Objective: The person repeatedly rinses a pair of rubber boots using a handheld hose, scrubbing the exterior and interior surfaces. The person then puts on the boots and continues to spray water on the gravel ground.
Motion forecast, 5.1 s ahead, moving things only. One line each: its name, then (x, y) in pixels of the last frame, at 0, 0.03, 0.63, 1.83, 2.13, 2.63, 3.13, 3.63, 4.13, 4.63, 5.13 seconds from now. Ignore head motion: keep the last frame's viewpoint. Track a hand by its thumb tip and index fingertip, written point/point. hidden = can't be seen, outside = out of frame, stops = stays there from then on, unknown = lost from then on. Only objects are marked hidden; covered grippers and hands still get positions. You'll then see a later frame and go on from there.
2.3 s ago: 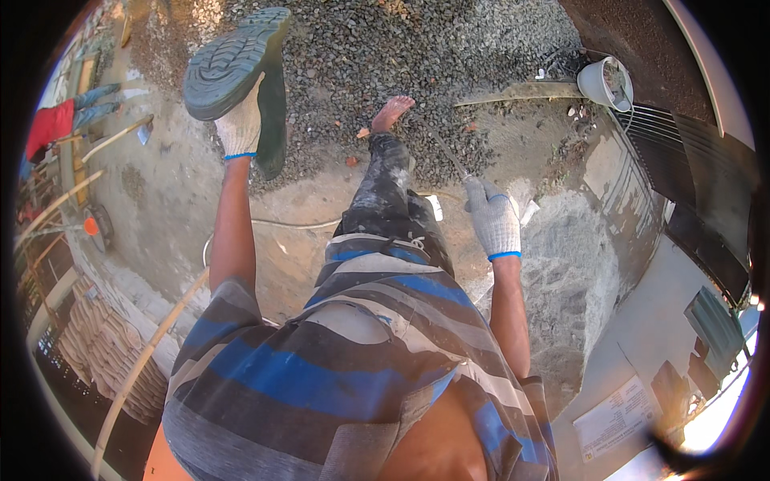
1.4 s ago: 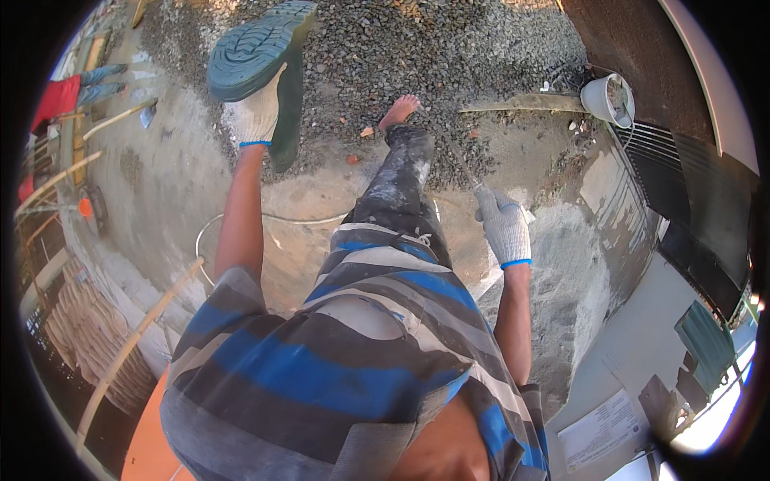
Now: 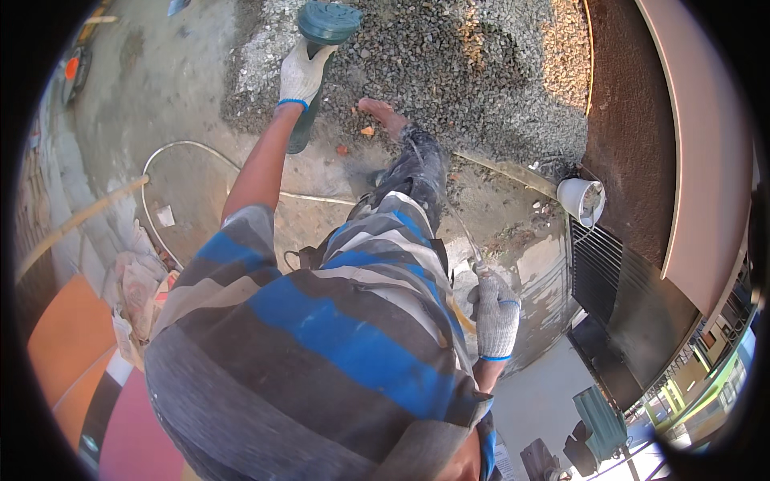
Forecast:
green rubber boot: (320, 51) (321, 50) (342, 33) (319, 56) (287, 95) (254, 110) (366, 25) (354, 62) (377, 22) (373, 11) (377, 27)
yellowish water hose: (479, 265) (481, 264) (487, 254) (494, 258) (484, 258) (485, 238) (461, 266) (460, 259) (468, 278) (466, 228) (486, 226)
left hand: (336, 44)/(321, 35) (335, 45)/(319, 37) (357, 33)/(342, 23) (330, 50)/(317, 43) (287, 75)/(274, 68) (254, 87)/(237, 79) (372, 6)/outside (358, 54)/(353, 35) (393, 13)/outside (385, 18)/(375, 2) (384, 33)/(376, 17)
right hand: (486, 273)/(474, 286) (487, 275)/(476, 284) (492, 266)/(478, 280) (498, 267)/(483, 284) (490, 268)/(479, 270) (490, 243)/(481, 245) (465, 274)/(452, 279) (465, 264)/(450, 271) (448, 262)/(445, 257) (470, 239)/(468, 234) (491, 232)/(481, 236)

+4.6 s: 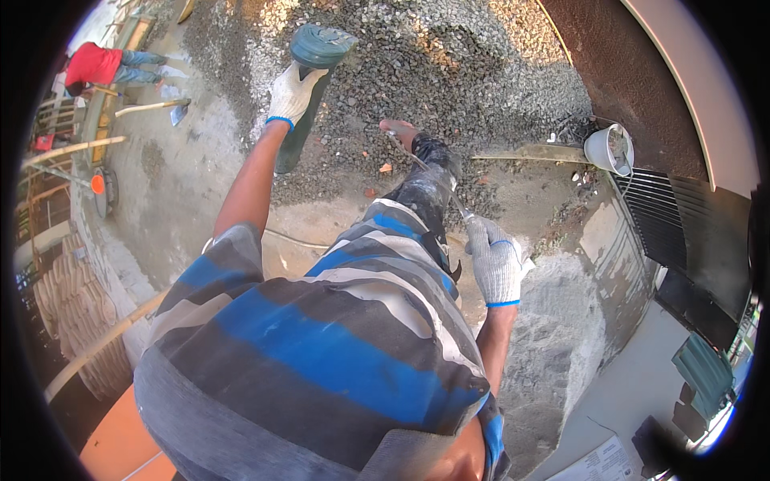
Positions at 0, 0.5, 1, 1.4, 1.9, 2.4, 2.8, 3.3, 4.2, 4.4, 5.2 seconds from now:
green rubber boot: (315, 70) (336, 81) (336, 88) (339, 90) (334, 98) (334, 99) (334, 99) (328, 116) (314, 149) stops
yellowish water hose: (467, 216) (486, 208) (489, 207) (481, 196) (487, 201) (501, 213) (504, 207) (495, 209) (457, 208) (456, 207) (463, 192)
left hand: (325, 70)/(314, 61) (334, 82)/(325, 72) (337, 89)/(327, 80) (340, 94)/(330, 85) (337, 100)/(326, 94) (338, 101)/(326, 95) (338, 101)/(329, 94) (331, 111)/(323, 104) (322, 144)/(315, 138) (322, 145)/(316, 139) (321, 137)/(310, 131)
right hand: (471, 224)/(474, 222) (489, 210)/(488, 220) (494, 213)/(492, 221) (487, 206)/(488, 207) (491, 209)/(490, 212) (506, 222)/(500, 236) (509, 215)/(503, 225) (500, 218)/(496, 231) (464, 217)/(464, 213) (462, 215)/(463, 210) (472, 198)/(471, 197)

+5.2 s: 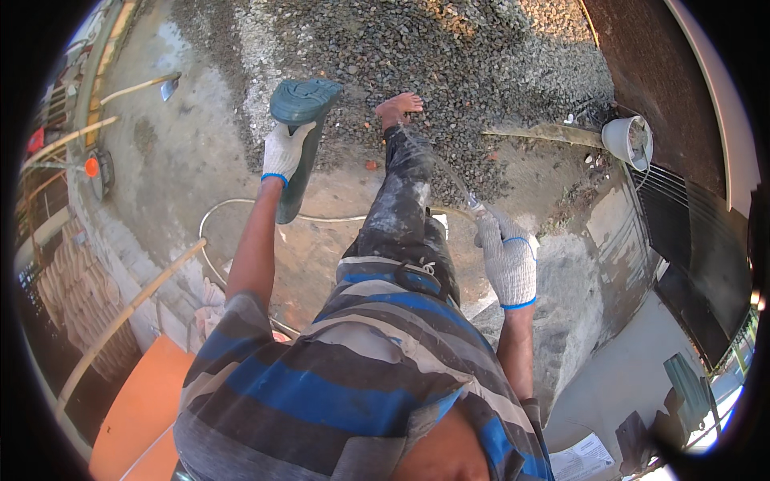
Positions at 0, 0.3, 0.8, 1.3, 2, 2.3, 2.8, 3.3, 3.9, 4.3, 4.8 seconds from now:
green rubber boot: (306, 125) (306, 122) (337, 103) (376, 72) (409, 96) (409, 96) (397, 100) (404, 91) (401, 84) (403, 83) (400, 77)
yellowish water hose: (474, 204) (491, 213) (492, 182) (481, 136) (484, 150) (494, 180) (507, 194) (515, 196) (529, 174) (525, 158) (499, 153)
left hand: (312, 123)/(301, 114) (325, 85)/(312, 82) (358, 71)/(343, 70) (361, 85)/(352, 86) (398, 130)/(385, 112) (427, 144)/(416, 132) (421, 139)/(416, 136) (422, 127)/(412, 127) (401, 96)/(387, 102) (402, 95)/(388, 100) (393, 82)/(380, 88)
right hand: (485, 216)/(483, 209) (494, 219)/(493, 215) (498, 186)/(496, 191) (474, 142)/(475, 152) (472, 153)/(475, 158) (485, 185)/(487, 194) (466, 208)/(470, 207) (466, 207)/(470, 203) (454, 160)/(458, 157) (445, 142)/(448, 141) (414, 102)/(428, 100)

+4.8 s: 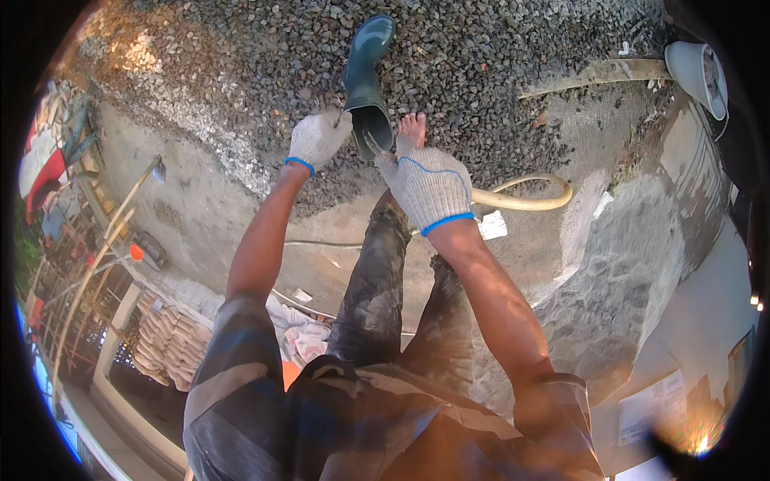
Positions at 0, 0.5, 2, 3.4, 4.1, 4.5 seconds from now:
green rubber boot: (365, 84) (369, 90) (420, 109) (119, 120) (99, 184) (285, 80)
yellowish water hose: (547, 203) (524, 175) (557, 188) (587, 258) (586, 288) (587, 313)
left hand: (349, 116)/(339, 128) (318, 106)/(346, 115) (410, 115)/(431, 119) (84, 320)/(70, 293) (125, 398)/(100, 355) (124, 320)/(118, 212)
right hand: (388, 155)/(410, 134) (380, 128)/(400, 113) (408, 173)/(412, 166) (514, 258)/(519, 245) (516, 283)/(521, 269) (525, 298)/(528, 281)

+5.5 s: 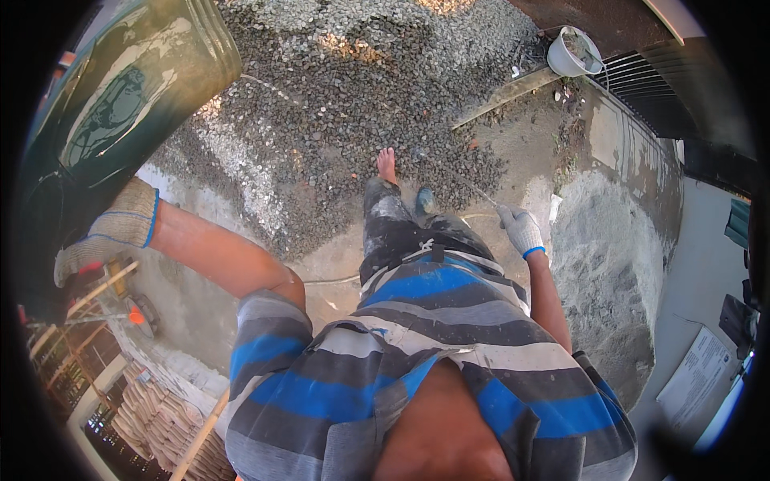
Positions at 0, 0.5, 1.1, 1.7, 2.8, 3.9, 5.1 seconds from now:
green rubber boot: (108, 126) (87, 169) (90, 170) (67, 232) (173, 117) (344, 134) (366, 151)
yellowish water hose: (498, 209) (494, 209) (492, 213) (486, 211) (476, 198) (482, 163) (511, 198)
right hand: (500, 208)/(501, 211) (498, 208)/(500, 217) (495, 210)/(499, 218) (490, 205)/(494, 212) (481, 196)/(484, 204) (456, 193)/(460, 195) (487, 212)/(489, 214)

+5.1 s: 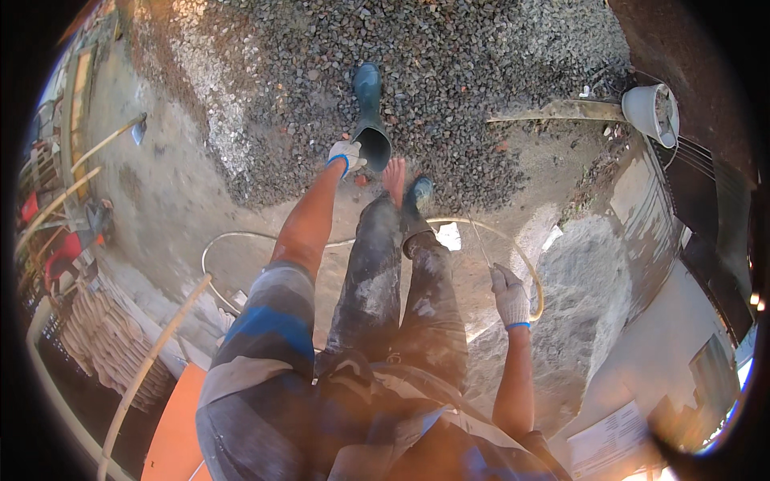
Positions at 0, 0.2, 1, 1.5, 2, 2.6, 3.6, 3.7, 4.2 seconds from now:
green rubber boot: (369, 114) (367, 129) (371, 134) (367, 135) (357, 145) (354, 146) (362, 156) (360, 157) (356, 164)
yellowish water hose: (529, 265) (523, 268) (542, 252) (546, 255) (550, 267) (539, 268) (529, 260) stops
left hand: (362, 164)/(353, 149) (367, 182)/(358, 168) (349, 168)/(344, 161) (343, 163)/(338, 157) (335, 153)/(333, 159) (345, 160)/(339, 160) (356, 188)/(352, 187) (355, 189)/(352, 187) (346, 210)/(343, 208)
right hand: (495, 271)/(495, 267) (494, 280)/(493, 277) (470, 259)/(473, 254) (468, 245)/(470, 244) (469, 252)/(470, 253) (475, 252)/(478, 250) (464, 273)/(469, 269) stops

